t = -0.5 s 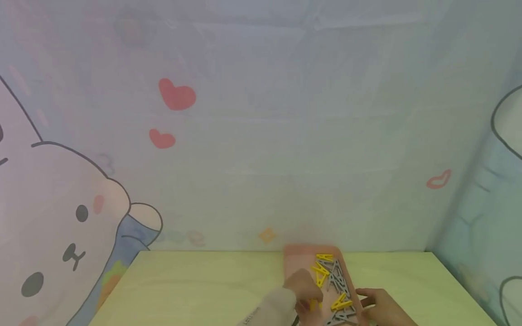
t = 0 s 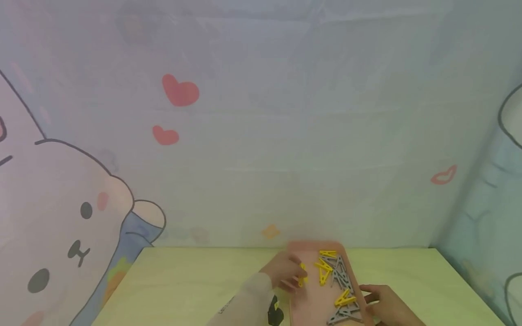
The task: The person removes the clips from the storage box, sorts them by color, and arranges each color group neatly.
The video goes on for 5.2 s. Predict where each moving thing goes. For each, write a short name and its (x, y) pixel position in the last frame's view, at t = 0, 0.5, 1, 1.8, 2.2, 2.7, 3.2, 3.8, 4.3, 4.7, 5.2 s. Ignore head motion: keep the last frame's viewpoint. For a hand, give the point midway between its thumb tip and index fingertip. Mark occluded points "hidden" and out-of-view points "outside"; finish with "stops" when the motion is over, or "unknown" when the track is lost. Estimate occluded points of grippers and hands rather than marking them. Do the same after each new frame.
yellow clothespin: (302, 275) (265, 262) (227, 262) (202, 261) (202, 262) (201, 265) stops
gray clothespin: (338, 316) (338, 316) (338, 316) (338, 316) (338, 316) (338, 316) (338, 316) (338, 316) (338, 316) (343, 309) (336, 300)
left hand: (299, 263) (264, 250) (229, 251) (201, 260) (201, 262) (201, 260) (244, 249) (301, 268) (325, 288) (330, 304) (333, 302)

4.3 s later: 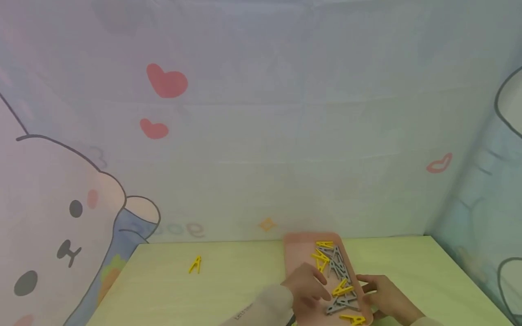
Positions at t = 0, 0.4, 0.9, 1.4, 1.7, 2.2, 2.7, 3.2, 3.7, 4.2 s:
gray clothespin: (336, 307) (340, 303) (333, 295) (327, 286) (323, 280) (298, 269) (268, 260) (235, 259) (219, 258) (215, 260)
left hand: (322, 283) (327, 299) (330, 297) (322, 290) (313, 277) (295, 263) (266, 253) (236, 250) (217, 254) (212, 259)

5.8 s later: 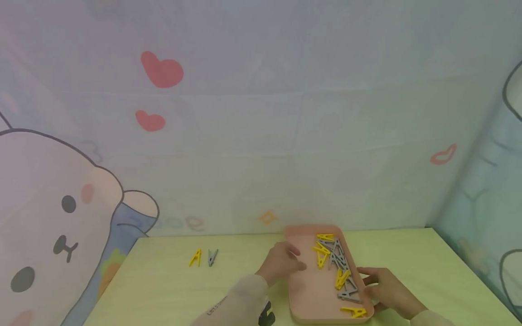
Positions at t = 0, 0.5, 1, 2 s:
left hand: (299, 256) (334, 280) (349, 299) unknown

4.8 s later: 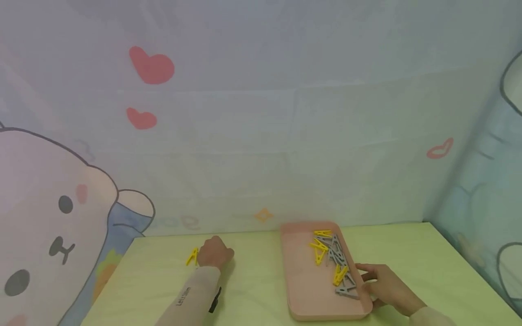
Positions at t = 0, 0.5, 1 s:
left hand: (225, 249) (249, 235) unknown

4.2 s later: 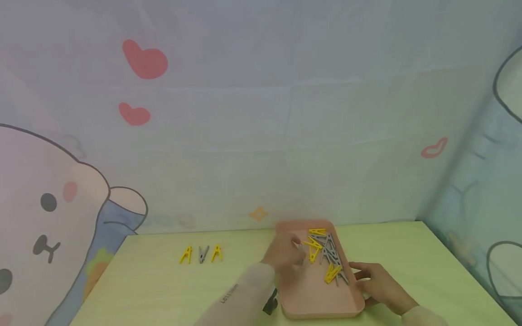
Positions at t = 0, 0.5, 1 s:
gray clothespin: (301, 252) (273, 246) hidden
left hand: (297, 244) (271, 236) unknown

